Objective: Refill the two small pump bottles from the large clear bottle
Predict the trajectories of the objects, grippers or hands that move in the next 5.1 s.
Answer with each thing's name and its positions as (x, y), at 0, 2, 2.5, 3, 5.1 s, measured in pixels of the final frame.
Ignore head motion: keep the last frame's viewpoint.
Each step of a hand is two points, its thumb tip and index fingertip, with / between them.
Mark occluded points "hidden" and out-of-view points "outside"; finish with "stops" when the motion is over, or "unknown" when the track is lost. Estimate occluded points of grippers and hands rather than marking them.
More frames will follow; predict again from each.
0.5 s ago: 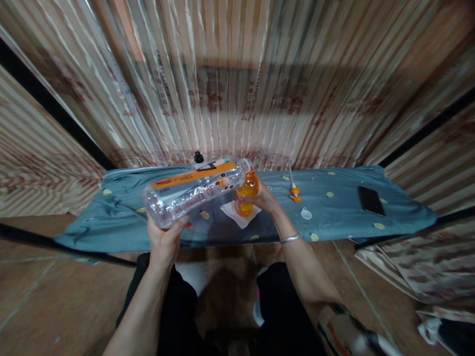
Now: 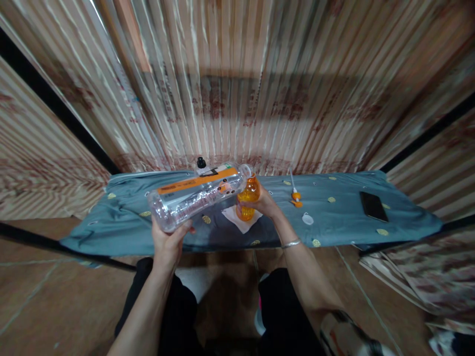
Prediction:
left hand: (193, 219)/(174, 210) (185, 216)/(179, 209) stops

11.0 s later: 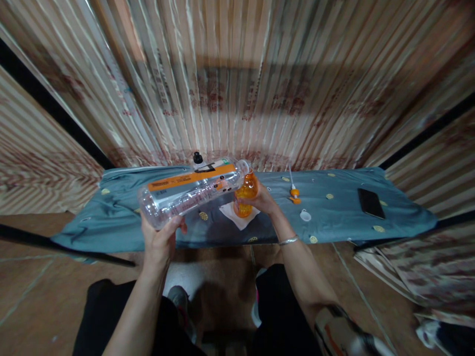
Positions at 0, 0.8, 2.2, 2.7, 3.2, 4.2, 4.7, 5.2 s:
large clear bottle with orange label: (191, 192) (192, 192) (204, 196) (215, 194) (197, 189) (197, 194) stops
left hand: (184, 214)/(166, 203) (184, 213)/(170, 203) (195, 221)/(174, 202) (201, 219)/(202, 206) (198, 218)/(199, 208) (209, 216)/(192, 205) (222, 235)/(190, 215) (252, 216)/(220, 190)
right hand: (234, 201)/(240, 178) (237, 202)/(242, 177) (237, 200)/(241, 177) (237, 201)/(242, 181) (238, 201)/(243, 182) (237, 201)/(243, 178) (240, 204)/(248, 173) (309, 197)/(297, 187)

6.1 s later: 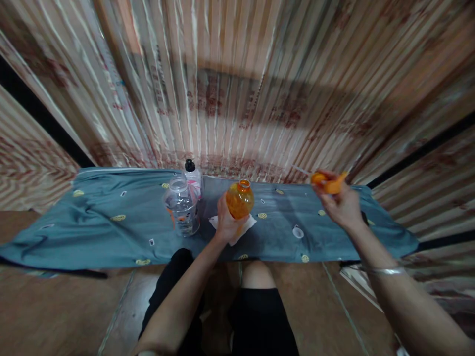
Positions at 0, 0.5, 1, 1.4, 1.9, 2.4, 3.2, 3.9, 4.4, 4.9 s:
orange pump head with tube: (327, 182) (408, 175) (283, 158) (253, 174) (252, 174) stops
left hand: (248, 216)/(230, 193) (248, 217)/(230, 192) (248, 218)/(231, 192) (248, 217)/(232, 193) (249, 218)/(233, 192) (249, 218)/(233, 193) (251, 192)/(246, 183) (251, 193)/(244, 180) (248, 193)/(246, 180) (253, 194)/(245, 180)
right hand: (314, 187)/(315, 175) (395, 177)/(384, 186) (262, 169)/(265, 169) (243, 186)/(246, 187) (241, 187)/(244, 188) (241, 189)/(245, 190) (240, 187)/(243, 187) (241, 186)/(245, 184) stops

